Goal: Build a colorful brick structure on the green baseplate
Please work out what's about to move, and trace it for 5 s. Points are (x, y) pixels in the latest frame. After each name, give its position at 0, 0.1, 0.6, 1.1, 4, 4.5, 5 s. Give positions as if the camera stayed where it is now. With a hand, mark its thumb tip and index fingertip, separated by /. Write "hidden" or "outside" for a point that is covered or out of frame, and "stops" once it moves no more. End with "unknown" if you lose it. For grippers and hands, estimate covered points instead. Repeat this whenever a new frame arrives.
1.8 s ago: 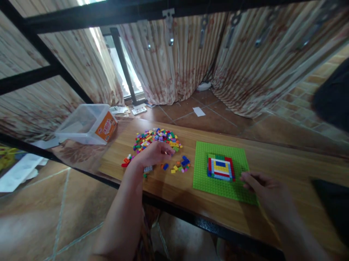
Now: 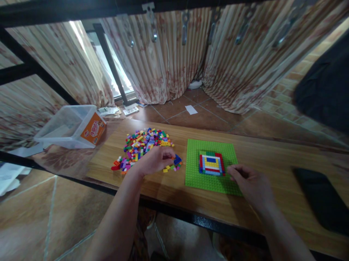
long red brick: (115, 167) (115, 167) (115, 167) (115, 167) (118, 153) (134, 153) hidden
left hand: (174, 163)/(175, 164) (170, 161)/(173, 163) (157, 154)/(163, 153) (146, 144)/(151, 140) (119, 157)/(125, 156) (137, 157)/(143, 154) (153, 155)/(157, 152)

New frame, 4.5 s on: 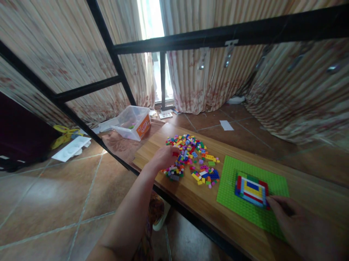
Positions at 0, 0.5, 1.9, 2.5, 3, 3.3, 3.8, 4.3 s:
long red brick: (176, 154) hidden hidden (245, 178) stops
left hand: (175, 158)/(181, 156) (190, 160)/(193, 159) (232, 191)/(237, 195) (234, 191)/(236, 194) (237, 192)/(237, 192) (235, 193)/(239, 190) (239, 187)/(237, 186) (239, 188)/(238, 186)

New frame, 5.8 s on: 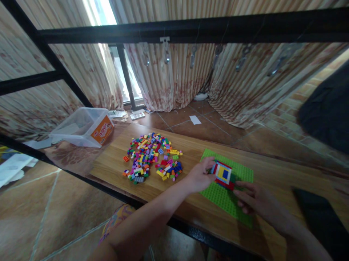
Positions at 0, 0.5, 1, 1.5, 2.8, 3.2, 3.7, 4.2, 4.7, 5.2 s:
green baseplate with brick structure: (225, 183) (223, 182) (222, 185) (217, 185) (208, 180) stops
long blue brick: (179, 166) (179, 166) (179, 166) (179, 166) (183, 160) (205, 172) (217, 163) (206, 162) stops
left hand: (215, 178)/(216, 160) (214, 195)/(214, 175) (218, 186)/(214, 160) (215, 186)/(210, 161) (184, 163)/(186, 164) (205, 170)/(203, 177) (197, 162)/(200, 161) (201, 167)/(201, 155) (200, 169)/(202, 156) (199, 172)/(206, 161)
right hand: (236, 189)/(234, 185) (225, 171)/(224, 164) (233, 177)/(231, 178) (225, 178)/(224, 179) (228, 170)/(226, 169) (204, 177)/(202, 166) (216, 166)/(214, 161) (209, 164)/(205, 161) stops

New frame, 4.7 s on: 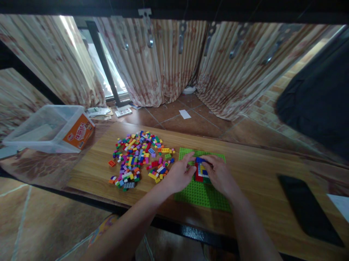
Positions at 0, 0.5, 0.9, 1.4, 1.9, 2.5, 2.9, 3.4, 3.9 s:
long yellow brick: (165, 150) (165, 150) (165, 150) (165, 150) (165, 150) (176, 154) (185, 158) (198, 163) (221, 158)
left hand: (194, 167)/(196, 153) (193, 170)/(200, 157) (193, 170)/(201, 159) (194, 172)/(201, 159) (193, 175)/(200, 159) (165, 153)/(171, 146) (162, 152)/(166, 149) (197, 163)/(195, 174) (195, 163)/(193, 170)
right hand: (203, 161)/(197, 160) (203, 161)/(197, 159) (203, 161)/(196, 160) (204, 160)/(198, 159) (203, 160)/(199, 160) (212, 158)/(208, 157) (216, 159)/(212, 158) (202, 167)/(198, 159) (222, 162)/(220, 158)

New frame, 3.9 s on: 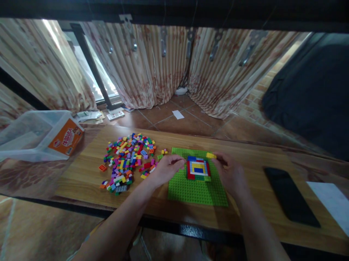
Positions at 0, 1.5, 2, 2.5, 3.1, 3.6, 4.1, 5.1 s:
long yellow brick: (211, 155) (204, 160) (204, 159) (203, 159) (203, 159) (202, 159) (202, 160) (205, 161)
left hand: (186, 162)/(185, 168) (185, 167)/(188, 168) (184, 167)/(188, 168) (184, 167)/(188, 169) (185, 168)/(188, 170) (184, 168)/(189, 170) (175, 160)/(178, 161) (149, 164)/(152, 164)
right hand: (212, 159)/(210, 155) (207, 162)/(203, 160) (206, 161)/(201, 160) (206, 160)/(201, 159) (204, 154)/(202, 160) (203, 155)/(201, 160) (204, 155)/(202, 161) (211, 155)/(207, 158)

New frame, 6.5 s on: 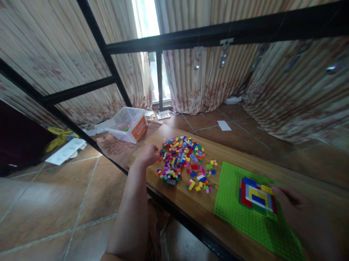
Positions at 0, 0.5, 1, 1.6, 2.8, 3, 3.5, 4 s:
small purple brick: hidden hidden hidden hidden (246, 183) (249, 184) (251, 185) (265, 181)
left hand: (159, 156)/(160, 153) (168, 159)/(167, 158) (165, 184)/(169, 171) (177, 175)/(180, 168) (249, 180)/(244, 186) (251, 178)/(245, 187) (250, 179)/(245, 191) (241, 181)/(243, 178)

